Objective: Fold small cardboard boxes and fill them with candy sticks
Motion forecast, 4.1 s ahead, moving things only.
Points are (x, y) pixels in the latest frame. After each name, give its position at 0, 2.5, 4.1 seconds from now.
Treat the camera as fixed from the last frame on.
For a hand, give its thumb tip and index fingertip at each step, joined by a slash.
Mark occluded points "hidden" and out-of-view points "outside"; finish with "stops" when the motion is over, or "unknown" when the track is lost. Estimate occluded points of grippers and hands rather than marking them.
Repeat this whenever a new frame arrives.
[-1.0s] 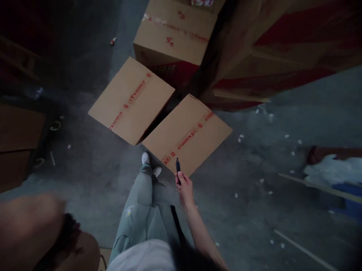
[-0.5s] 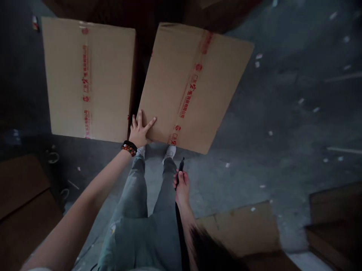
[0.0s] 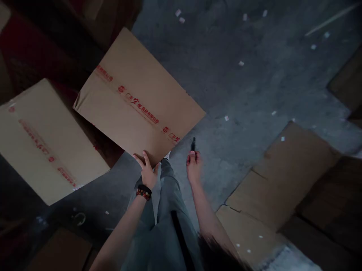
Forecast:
small cardboard box with red-printed tape: (139, 103) (116, 106) (124, 109)
black utility knife: (193, 147) (104, 60) (123, 66)
left hand: (158, 164)/(144, 152) (95, 90)/(93, 83) (101, 83)/(107, 85)
right hand: (192, 150)/(189, 154) (101, 63)/(103, 72) (116, 62)/(125, 64)

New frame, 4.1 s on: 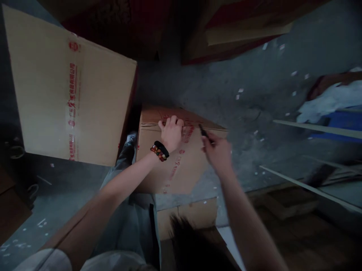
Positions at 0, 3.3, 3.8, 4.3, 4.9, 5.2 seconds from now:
small cardboard box with red-printed tape: (175, 153) (173, 136) (179, 141) (192, 155) (165, 160) (169, 158)
black utility knife: (205, 135) (191, 150) (193, 152) (201, 153) (178, 155) (181, 155)
right hand: (207, 134)/(205, 129) (181, 153)/(189, 150) (183, 155)/(191, 150) (189, 159)/(196, 154) (174, 161)/(182, 153) (177, 163)/(183, 156)

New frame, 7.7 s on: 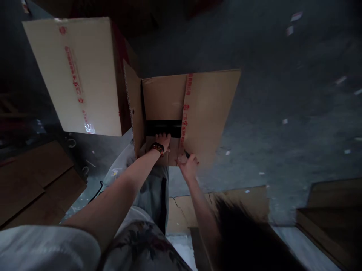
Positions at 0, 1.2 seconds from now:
left hand: (170, 153)/(169, 139) (186, 153)/(180, 138)
right hand: (179, 158)/(188, 154) (187, 157)/(191, 154)

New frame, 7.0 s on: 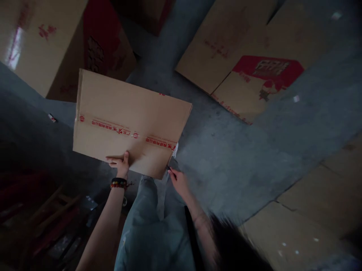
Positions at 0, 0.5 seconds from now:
small cardboard box with red-printed tape: (130, 125) (117, 133)
black utility knife: (171, 171) (140, 137)
left hand: (127, 152)/(107, 157) (86, 137)/(74, 136)
right hand: (170, 169)/(167, 167) (136, 140)/(143, 137)

